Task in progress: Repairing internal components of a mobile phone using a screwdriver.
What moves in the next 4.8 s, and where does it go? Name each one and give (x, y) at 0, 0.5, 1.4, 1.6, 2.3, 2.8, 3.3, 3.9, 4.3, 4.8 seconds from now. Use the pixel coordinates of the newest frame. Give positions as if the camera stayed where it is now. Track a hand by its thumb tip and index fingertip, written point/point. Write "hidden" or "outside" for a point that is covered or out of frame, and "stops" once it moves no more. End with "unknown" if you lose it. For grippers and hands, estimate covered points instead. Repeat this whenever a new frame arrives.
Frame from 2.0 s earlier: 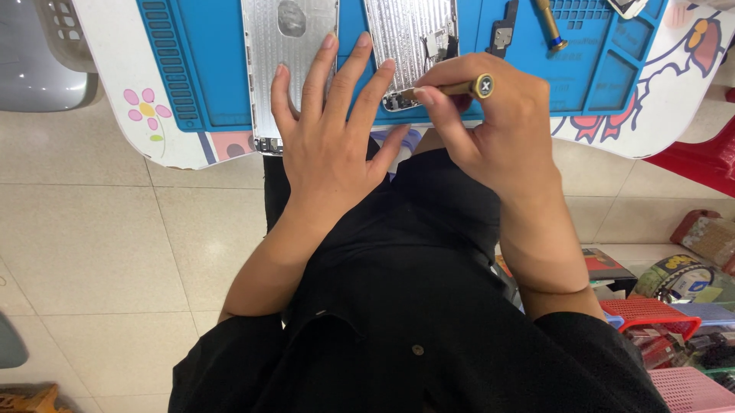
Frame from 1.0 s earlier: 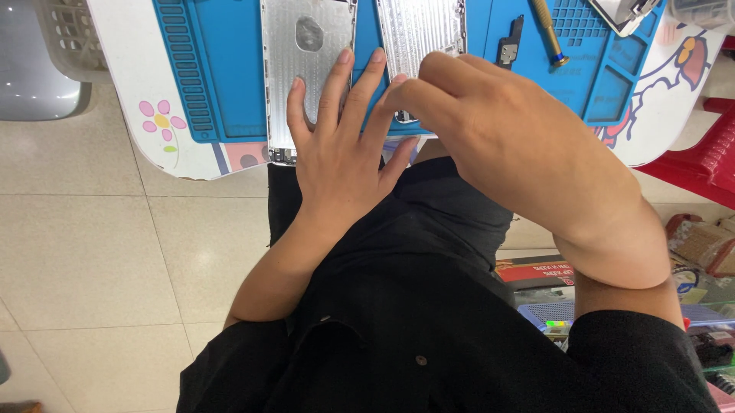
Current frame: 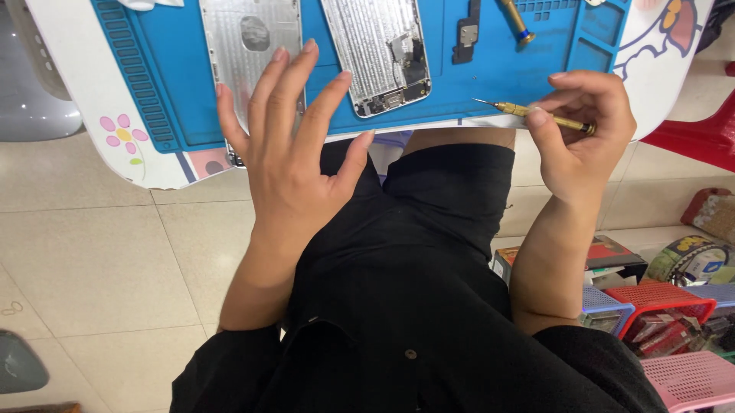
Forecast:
left hand: (371, 133)/(347, 81) (457, 159)/(465, 119) (469, 154)/(476, 85) (472, 155)/(481, 82) (463, 157)/(469, 88) (466, 157)/(464, 82) (466, 160)/(476, 89) (470, 159)/(482, 87) (469, 154)/(462, 76) (472, 154)/(464, 75)
right hand: (535, 108)/(558, 91) (529, 100)/(551, 90) (534, 97)/(550, 96) (545, 95)/(560, 93) (544, 93)/(555, 93) (542, 95)/(554, 93) (540, 93)/(553, 93) stops

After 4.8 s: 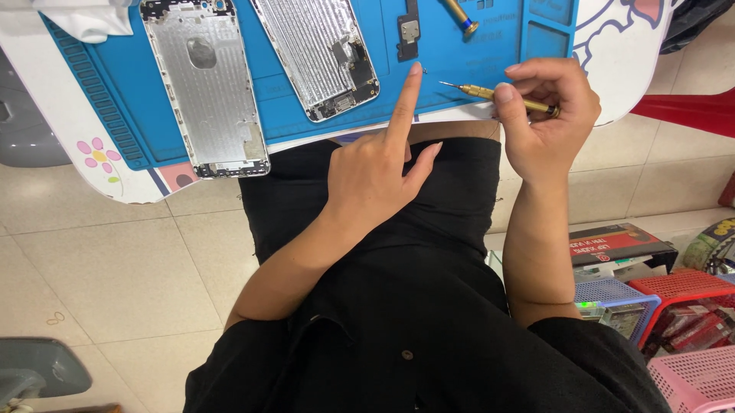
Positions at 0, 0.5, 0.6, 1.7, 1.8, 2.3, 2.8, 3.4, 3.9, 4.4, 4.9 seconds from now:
gold precision screwdriver with black band: (504, 98) (510, 100) (527, 99) (409, 103) (408, 102) (409, 104) (406, 112) (404, 110) (372, 83) (353, 104) (343, 114)
left hand: (438, 148)/(412, 69) (439, 165)/(433, 97) (429, 171)/(429, 124) (354, 137)/(335, 65) (354, 138)/(335, 66) (356, 139)/(337, 67) (353, 138)/(334, 68) stops
right hand: (502, 81)/(517, 79) (536, 76)/(523, 79) (553, 79)/(536, 87) (402, 113)/(402, 92) (400, 111)/(403, 93) (400, 111)/(401, 93) (399, 123)/(400, 102) (394, 116)/(396, 98) (342, 99)/(357, 88) (331, 118)/(339, 97) (341, 124)/(337, 116)

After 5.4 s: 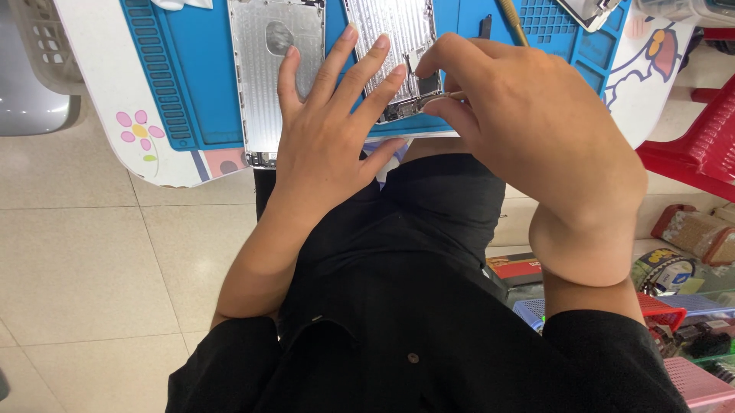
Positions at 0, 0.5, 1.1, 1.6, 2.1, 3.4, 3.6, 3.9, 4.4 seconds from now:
gold precision screwdriver with black band: (451, 96) (462, 91) (458, 99) (515, 110) (495, 100) (469, 109) (471, 109) (468, 108) (460, 110)
right hand: (431, 106)/(439, 71) (435, 101)/(439, 68) (454, 108)/(436, 77) (502, 118)/(497, 81) (498, 91)/(492, 90) (467, 103)/(464, 98) (469, 102)/(465, 99) (469, 103)/(463, 99) (445, 105)/(450, 103)

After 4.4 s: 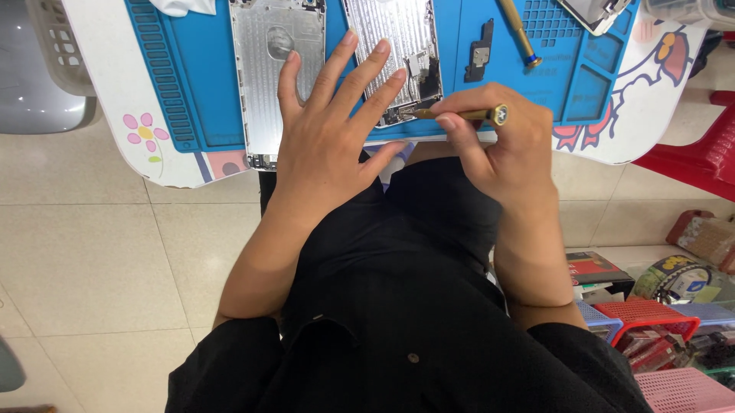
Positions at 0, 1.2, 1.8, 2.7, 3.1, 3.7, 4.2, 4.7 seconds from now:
gold precision screwdriver with black band: (457, 115) hidden (415, 117) hidden hidden (446, 111) (493, 104) (484, 106)
left hand: (407, 149)/(404, 78) (405, 143)/(385, 110) (401, 146)/(388, 98) (399, 144)/(381, 110) (404, 142)/(399, 88) (403, 145)/(399, 82) (406, 151)/(406, 98) (404, 149)/(406, 115)
right hand: (443, 110)/(447, 107) (399, 155)/(401, 97) (394, 130)/(406, 91) (426, 133)/(395, 96) (417, 138)/(384, 117) (444, 117)/(410, 82) (486, 99)/(490, 94) (480, 101)/(473, 97)

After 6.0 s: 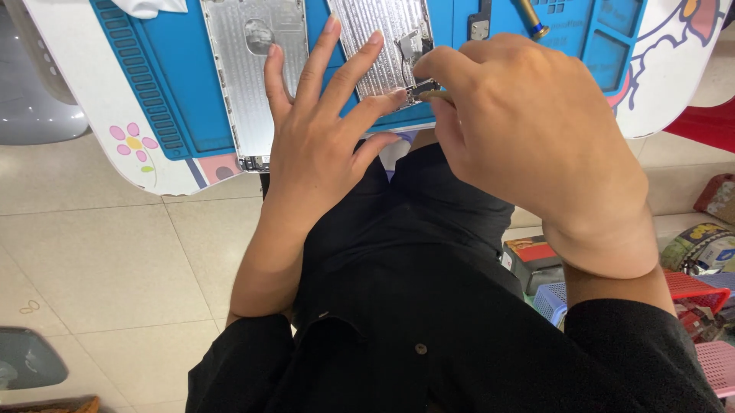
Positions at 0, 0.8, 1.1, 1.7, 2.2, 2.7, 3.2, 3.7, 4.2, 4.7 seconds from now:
gold precision screwdriver with black band: (436, 96) (432, 104) (459, 108) (498, 112) (487, 102) (475, 103) (438, 95) (440, 96) (443, 96) (435, 102)
right hand: (434, 103)/(432, 72) (433, 116)/(414, 80) (452, 117)/(435, 80) (479, 110)/(486, 107) (477, 94)/(475, 91) (457, 95)/(461, 95) (428, 100)/(429, 93) (406, 86)/(423, 81) (416, 100)/(428, 68) (425, 110)/(413, 74)

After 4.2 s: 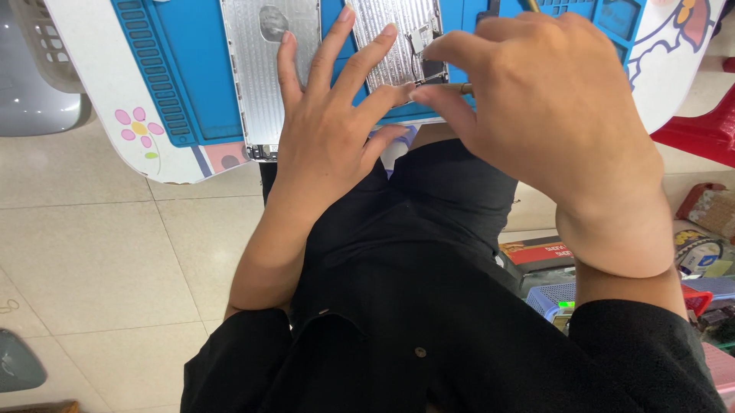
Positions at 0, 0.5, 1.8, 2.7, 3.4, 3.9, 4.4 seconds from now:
gold precision screwdriver with black band: (459, 88) (454, 93) (496, 101) (470, 87) (471, 87) (461, 97) hidden
left hand: (404, 136)/(400, 107) (405, 134)/(401, 107) (406, 138)/(412, 96) (405, 135)/(398, 103) (406, 133)/(398, 107) (406, 133)/(398, 107) (402, 133)/(393, 102)
right hand: (432, 92)/(445, 60) (443, 101)/(434, 64) (479, 103)/(492, 99) (465, 83)/(457, 84) (468, 83)/(458, 83) (430, 106)/(436, 90) (415, 116)/(431, 103)

